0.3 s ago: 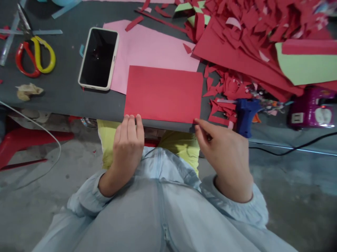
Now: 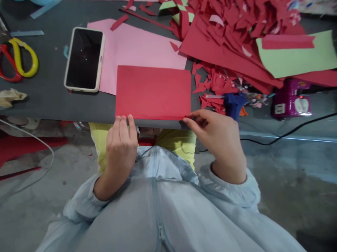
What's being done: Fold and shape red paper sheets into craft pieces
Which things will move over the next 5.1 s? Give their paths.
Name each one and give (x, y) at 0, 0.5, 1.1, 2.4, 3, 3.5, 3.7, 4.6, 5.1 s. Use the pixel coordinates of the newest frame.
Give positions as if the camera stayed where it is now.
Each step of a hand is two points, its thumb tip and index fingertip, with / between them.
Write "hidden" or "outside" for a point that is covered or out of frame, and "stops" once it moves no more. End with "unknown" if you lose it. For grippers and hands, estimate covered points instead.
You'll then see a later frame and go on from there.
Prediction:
left hand: (128, 135)/(131, 117) (128, 133)/(130, 116) (131, 134)/(132, 115) (141, 134)/(149, 116) (148, 132)/(159, 116) (148, 130)/(165, 116) (149, 130)/(170, 116) (159, 132)/(173, 117) (158, 131)/(181, 117)
right hand: (185, 119)/(187, 119) (184, 115)/(188, 120) (176, 113)/(181, 118) (177, 112)/(181, 116) (176, 112)/(181, 115) (178, 111)/(180, 114) (178, 112)/(180, 114) (184, 112)/(187, 114) (187, 109)/(186, 114)

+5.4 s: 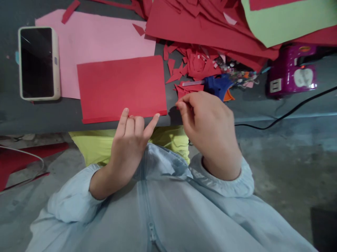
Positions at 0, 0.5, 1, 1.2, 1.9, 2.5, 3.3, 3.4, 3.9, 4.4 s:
left hand: (137, 129)/(159, 114) (139, 127)/(170, 109) (139, 128)/(181, 111) (139, 131)/(167, 111) (134, 135)/(137, 116) (109, 142)/(114, 121) (91, 145)/(89, 125) (91, 145)/(89, 124) (91, 142)/(89, 125) (90, 146)/(88, 125)
right hand: (178, 105)/(175, 109) (179, 119)/(175, 123) (178, 123)/(174, 127) (174, 125)/(168, 124) (168, 137)/(161, 112) (169, 137)/(163, 114) (169, 138)/(164, 115) (166, 138)/(159, 115) (107, 139)/(96, 122) (128, 141)/(115, 120)

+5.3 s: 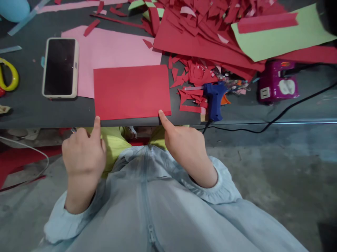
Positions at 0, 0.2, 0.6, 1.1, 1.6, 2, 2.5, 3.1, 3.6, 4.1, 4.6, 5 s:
left hand: (100, 137)/(96, 119) (100, 137)/(95, 118) (102, 137)/(97, 119) (125, 135)/(128, 120) (123, 134)/(129, 119) (124, 134)/(129, 118) (145, 131)/(150, 115) (133, 136)/(135, 119) (105, 139)/(105, 123) (102, 139)/(101, 122) (120, 138)/(128, 120) (106, 140)/(110, 122)
right hand: (172, 131)/(161, 112) (177, 130)/(166, 111) (155, 134)/(138, 115) (144, 132)/(130, 118) (167, 131)/(154, 116) (182, 131)/(170, 114) (182, 131)/(170, 114) (182, 133)/(173, 117) (182, 133)/(174, 118) (180, 133)/(174, 117) stops

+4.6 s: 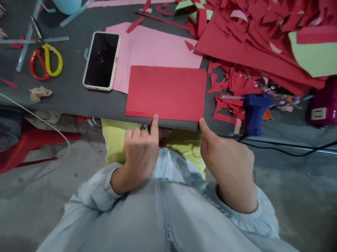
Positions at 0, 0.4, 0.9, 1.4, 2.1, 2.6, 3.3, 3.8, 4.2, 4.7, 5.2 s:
left hand: (146, 133)/(156, 117) (132, 133)/(137, 116) (125, 133)/(126, 115) (124, 132)/(125, 115) (126, 130)/(124, 114) (125, 131)/(123, 113) (127, 128)/(121, 112) (127, 135)/(123, 117) (126, 139)/(125, 124) (128, 139)/(126, 125) (130, 139)/(128, 126)
right hand: (209, 140)/(203, 122) (208, 140)/(204, 121) (208, 140)/(203, 122) (198, 140)/(191, 119) (153, 129)/(144, 114) (197, 135)/(190, 117) (206, 138)/(201, 117) (205, 139)/(201, 119) (202, 142)/(195, 123) (200, 141)/(192, 125) (189, 134)/(184, 116)

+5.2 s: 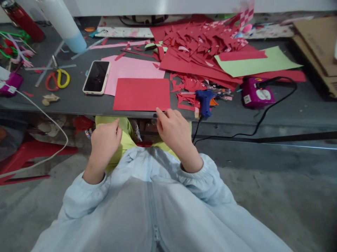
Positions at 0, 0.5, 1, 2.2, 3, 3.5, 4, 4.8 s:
red rectangular paper sheet with folded edge: (142, 94) (143, 98) (136, 88) (146, 117) (145, 119) (143, 118) (142, 115) (141, 114)
left hand: (117, 128)/(117, 121) (118, 129)/(119, 122) (114, 126)/(119, 123) (128, 119)/(131, 110) (129, 117)/(130, 105) (131, 118)/(129, 106) (135, 117)/(133, 104) (135, 116)/(131, 103)
right hand: (159, 119)/(156, 109) (145, 119)/(142, 115) (155, 84)/(152, 87) (146, 97)/(143, 100) (143, 103)/(138, 104) (143, 105)/(139, 104) (146, 104)/(138, 103) (146, 104)/(140, 103)

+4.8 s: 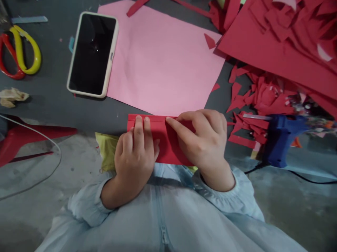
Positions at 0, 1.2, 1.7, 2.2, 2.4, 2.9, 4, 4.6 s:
left hand: (156, 140)/(151, 118) (156, 142)/(143, 120) (155, 138)/(145, 119) (151, 139)/(156, 118) (149, 139)/(160, 118) (149, 138)/(149, 116) (146, 142)/(145, 122) (156, 143)/(145, 119)

